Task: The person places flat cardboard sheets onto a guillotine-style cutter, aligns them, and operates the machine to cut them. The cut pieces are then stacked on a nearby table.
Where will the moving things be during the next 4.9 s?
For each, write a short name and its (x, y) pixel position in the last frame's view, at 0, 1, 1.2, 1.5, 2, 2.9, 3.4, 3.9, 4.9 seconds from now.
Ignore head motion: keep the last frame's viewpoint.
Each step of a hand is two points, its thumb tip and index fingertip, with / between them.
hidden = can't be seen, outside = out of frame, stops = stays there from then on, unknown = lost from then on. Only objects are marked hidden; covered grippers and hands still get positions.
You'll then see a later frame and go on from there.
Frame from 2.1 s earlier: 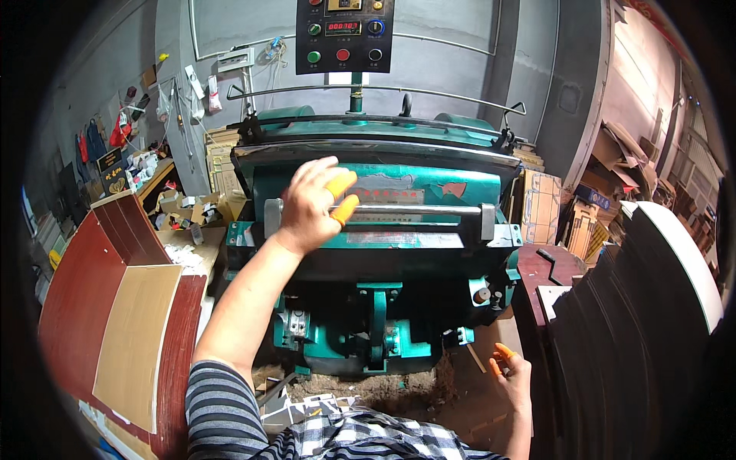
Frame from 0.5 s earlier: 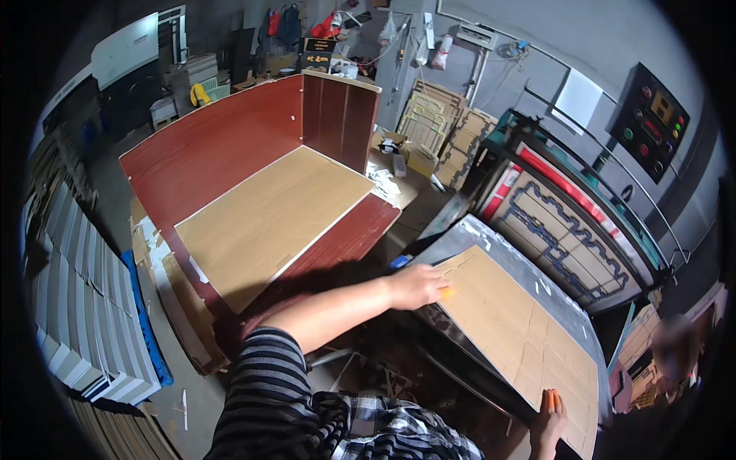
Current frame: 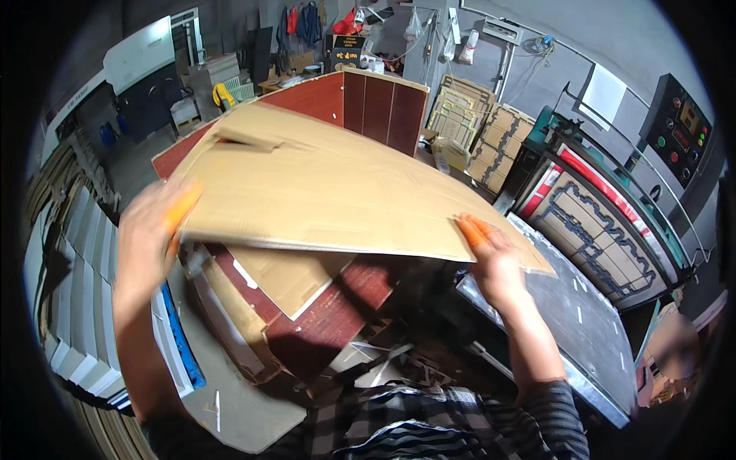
brown cardboard sheet: (345, 193) (344, 215) stops
left hand: (182, 224)/(198, 194) (298, 288)/(288, 268) (392, 238)/(384, 219) (502, 242)/(511, 229) (559, 266)/(574, 248) (535, 317)/(541, 297) (552, 324)/(550, 306) (554, 333)/(555, 311) (562, 349)/(563, 325)
right hand: (478, 257)/(463, 225) (616, 355)/(630, 338) unknown

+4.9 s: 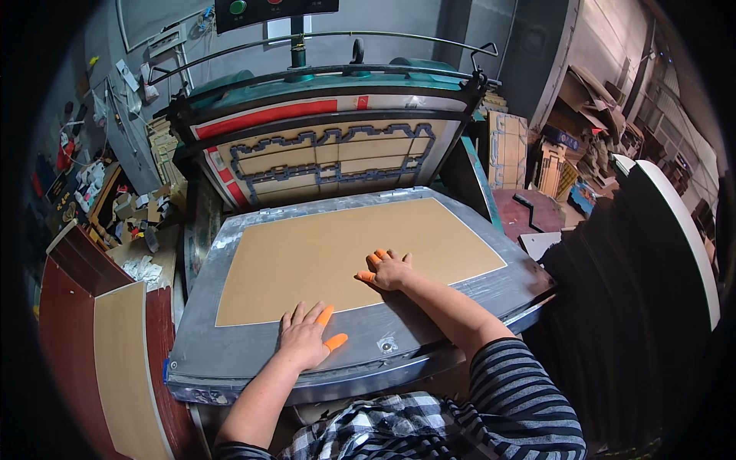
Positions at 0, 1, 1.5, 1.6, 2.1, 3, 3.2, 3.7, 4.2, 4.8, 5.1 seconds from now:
brown cardboard sheet: (351, 253) (324, 258) hidden hidden hidden (360, 226) (346, 259) (346, 330) (104, 386) (120, 395) (120, 395)
left hand: (342, 337)/(325, 307) (356, 338)/(336, 308) (292, 145)/(285, 129) (296, 129)/(293, 115) (380, 271)/(384, 248) (265, 240)/(252, 216) (268, 312)/(249, 287) (239, 403)/(234, 379) unknown
right hand: (358, 274)/(371, 260) (331, 15)/outside (532, 284)/(558, 229) (526, 310)/(545, 266) (460, 335)/(462, 316) (483, 333)/(489, 313) (439, 297)/(443, 275) (466, 366)/(462, 346) (245, 373)/(202, 356) (228, 443)/(212, 435) (309, 452)/(296, 438)

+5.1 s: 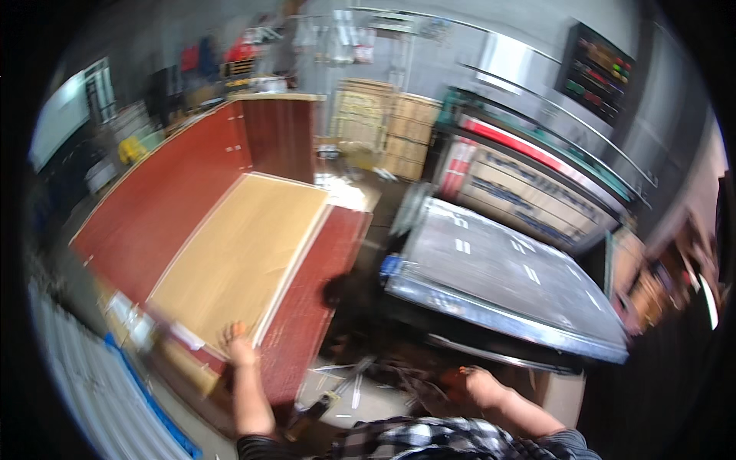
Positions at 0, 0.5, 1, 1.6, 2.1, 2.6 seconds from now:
brown cardboard sheet: (707, 299) (707, 299) hidden (595, 252) (526, 264) (528, 262)
left hand: (249, 340)/(238, 322) (276, 261)/(258, 246) (477, 244)/(484, 225) (492, 236)/(484, 203) (462, 281)/(462, 262) (512, 292)/(504, 269)

